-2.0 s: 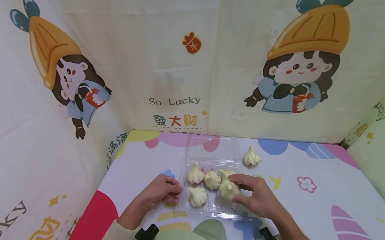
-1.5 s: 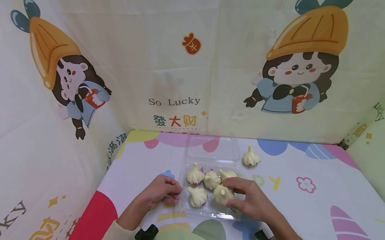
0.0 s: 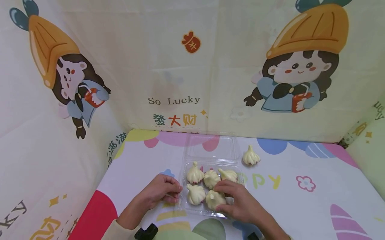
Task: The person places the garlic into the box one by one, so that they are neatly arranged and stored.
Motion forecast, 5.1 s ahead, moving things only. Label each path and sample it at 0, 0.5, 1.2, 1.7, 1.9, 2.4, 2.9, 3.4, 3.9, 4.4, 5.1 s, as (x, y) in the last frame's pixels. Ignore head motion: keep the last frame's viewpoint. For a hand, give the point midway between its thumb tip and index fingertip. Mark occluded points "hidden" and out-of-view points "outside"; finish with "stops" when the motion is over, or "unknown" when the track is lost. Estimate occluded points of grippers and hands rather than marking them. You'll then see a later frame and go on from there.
right hand: (213, 203) (213, 204) (210, 203) (210, 204) (211, 204) (217, 196) (233, 181) (245, 171) (252, 163) (258, 158) (253, 156)

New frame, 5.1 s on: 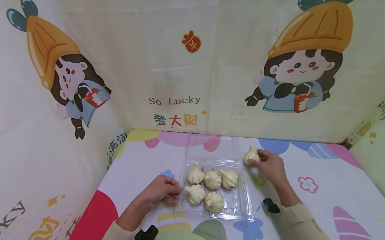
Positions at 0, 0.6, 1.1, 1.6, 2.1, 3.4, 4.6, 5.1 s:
white garlic bulb: (251, 157) (253, 159) (253, 161) (254, 162) (251, 163) (244, 170) (237, 184) (235, 189)
right hand: (254, 157) (255, 161) (255, 162) (255, 163) (253, 163) (246, 171) (237, 186) (236, 191)

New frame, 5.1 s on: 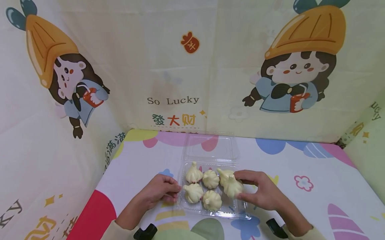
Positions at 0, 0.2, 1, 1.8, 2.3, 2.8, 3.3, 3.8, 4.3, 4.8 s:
white garlic bulb: (233, 187) (233, 188) (232, 194) (231, 198) stops
right hand: (234, 189) (234, 191) (232, 195) (232, 201) (232, 202) (232, 202) (235, 189) (242, 164) (243, 148) (236, 149)

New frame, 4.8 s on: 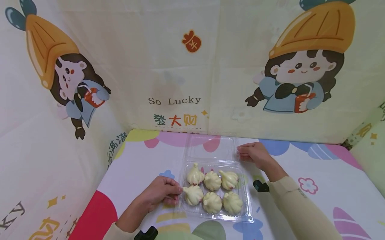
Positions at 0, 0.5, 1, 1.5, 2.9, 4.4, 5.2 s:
left hand: (181, 193) (181, 193) (182, 193) (181, 193) (181, 193) (178, 197) (178, 204)
right hand: (238, 150) (239, 149) (242, 146) (246, 150) (251, 176) (251, 186) (252, 189)

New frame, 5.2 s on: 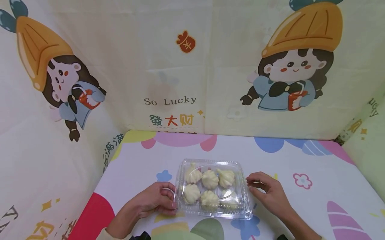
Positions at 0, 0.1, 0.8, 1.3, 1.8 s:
right hand: (249, 186) (249, 187) (247, 199) stops

